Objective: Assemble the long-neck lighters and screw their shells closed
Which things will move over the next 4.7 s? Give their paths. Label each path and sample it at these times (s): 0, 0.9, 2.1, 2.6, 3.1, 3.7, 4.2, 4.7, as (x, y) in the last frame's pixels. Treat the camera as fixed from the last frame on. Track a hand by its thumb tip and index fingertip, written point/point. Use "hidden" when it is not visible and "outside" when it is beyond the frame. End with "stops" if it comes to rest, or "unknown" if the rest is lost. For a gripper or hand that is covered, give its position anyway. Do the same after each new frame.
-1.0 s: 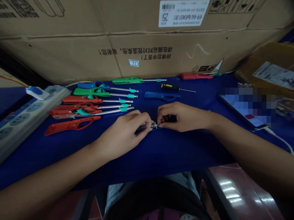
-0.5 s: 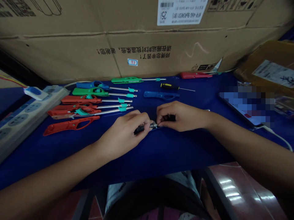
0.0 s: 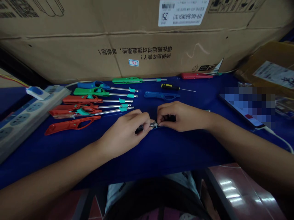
left hand: (149, 126)/(144, 131) (147, 126)/(147, 131) (148, 125)/(152, 125) (149, 125)/(152, 126) (148, 126)/(151, 126) (147, 131)/(150, 121) (143, 132)/(147, 120) (142, 133)/(149, 122)
right hand: (163, 124)/(161, 127) (159, 123)/(157, 123) (161, 121)/(159, 122) (162, 118)/(159, 119) (159, 120)/(158, 119) (156, 127)/(152, 121) (151, 131)/(147, 128) (151, 130)/(145, 129)

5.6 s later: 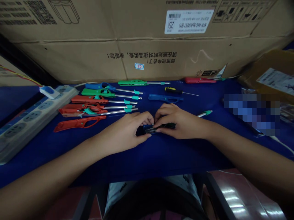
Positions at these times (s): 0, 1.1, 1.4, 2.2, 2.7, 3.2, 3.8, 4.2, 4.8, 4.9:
open blue long-neck lighter body: (163, 126) (165, 124) (163, 122) (163, 122) (163, 122) (169, 124) (167, 120) stops
left hand: (150, 135)/(154, 125) (150, 127)/(153, 128) (148, 127)/(151, 124) (148, 125)/(150, 125) (147, 125)/(150, 124) (173, 126)/(175, 123) (176, 121)/(178, 123) (181, 122)/(181, 122) stops
right hand: (158, 131)/(153, 131) (170, 114)/(171, 116) (176, 117)/(177, 119) (176, 122)/(181, 123) (175, 118)/(178, 121) (185, 124)/(178, 121) (185, 123)/(180, 122) (186, 123)/(180, 122) (186, 126)/(180, 124) (186, 125)/(179, 124)

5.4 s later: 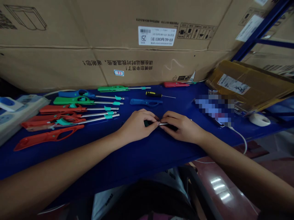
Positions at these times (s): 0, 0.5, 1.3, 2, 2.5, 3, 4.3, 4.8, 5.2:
open blue long-neck lighter body: (148, 123) (149, 124) (151, 126) (151, 127) (152, 128) (150, 123) (146, 124) stops
blue lighter shell half: (146, 102) (146, 102) (146, 102) (146, 102) (146, 102) (146, 102) (146, 104) (140, 103) (139, 113)
left hand: (159, 123)/(160, 125) (160, 124)/(161, 126) (160, 124)/(162, 126) (159, 126)/(162, 128) (160, 128)/(163, 128) (156, 122)/(157, 104) (130, 128)/(132, 128) (127, 116)/(123, 98) (130, 121)/(129, 111)
right hand: (163, 127)/(159, 126) (162, 128)/(159, 126) (166, 124)/(161, 124) (167, 127)/(161, 129) (167, 129)/(162, 131) (170, 115)/(159, 112) (153, 109)/(153, 109) (147, 97)/(153, 101) (144, 117)/(141, 108)

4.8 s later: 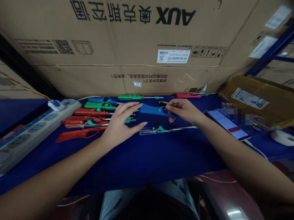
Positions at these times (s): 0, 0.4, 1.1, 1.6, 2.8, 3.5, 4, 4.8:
blue lighter shell half: (156, 111) (155, 119) (155, 128) (156, 130) (156, 129) (156, 128) (156, 130) (155, 128)
left hand: (145, 121)/(144, 106) (147, 126)/(146, 117) (146, 134)/(150, 128) (147, 136)/(148, 129) (143, 136)/(149, 128) (146, 132)/(147, 127) (144, 136)/(149, 126) (148, 132)/(148, 128)
right hand: (164, 106)/(168, 110) (160, 123)/(156, 115) (164, 132)/(155, 126) (164, 133)/(155, 128) (165, 134)/(154, 127) (168, 133)/(162, 128) (167, 136)/(163, 129) (168, 132)/(161, 125)

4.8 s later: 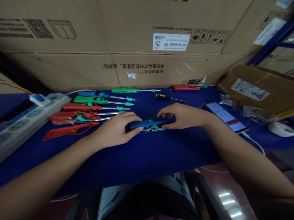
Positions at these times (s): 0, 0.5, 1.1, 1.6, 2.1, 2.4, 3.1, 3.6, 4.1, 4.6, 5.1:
left hand: (143, 127)/(144, 123) (143, 129)/(144, 125) (143, 130)/(144, 125) (142, 129)/(143, 123) (139, 135)/(143, 127) (140, 136)/(144, 127) (141, 135)/(144, 128) (139, 132)/(143, 126) (138, 131)/(142, 125) (140, 129)/(138, 125) (140, 130)/(138, 129)
right hand: (164, 127)/(157, 120) (164, 129)/(157, 121) (162, 129)/(157, 121) (166, 126)/(159, 119) (167, 130)/(170, 126) (168, 130)/(171, 126) (170, 128)/(170, 127) (172, 125)/(169, 125) (172, 126)/(173, 127) (169, 126)/(170, 125) (168, 126)/(171, 127)

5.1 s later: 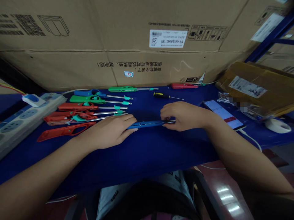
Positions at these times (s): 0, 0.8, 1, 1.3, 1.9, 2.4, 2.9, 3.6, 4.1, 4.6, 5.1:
open blue long-neck lighter body: (152, 125) (152, 125) (151, 127) (151, 128) (148, 129) (150, 125) (149, 125) (152, 126) stops
blue lighter shell half: (148, 123) (147, 124) (147, 124) (147, 125) (145, 126) (149, 117) (159, 112) stops
left hand: (137, 129)/(136, 129) (138, 129)/(136, 130) (139, 131)/(137, 131) (139, 132)/(137, 133) (141, 132)/(142, 127) (142, 131)/(140, 123) (142, 131)/(143, 115) (160, 125)/(160, 126) stops
right hand: (165, 125)/(169, 125) (160, 131)/(152, 122) (155, 129)/(151, 125) (154, 129)/(154, 127) (153, 130)/(156, 130) (157, 111)/(159, 112) (165, 106)/(162, 107) (170, 125)/(166, 125) (170, 124)/(165, 124) (170, 124)/(165, 124) (169, 126)/(165, 124)

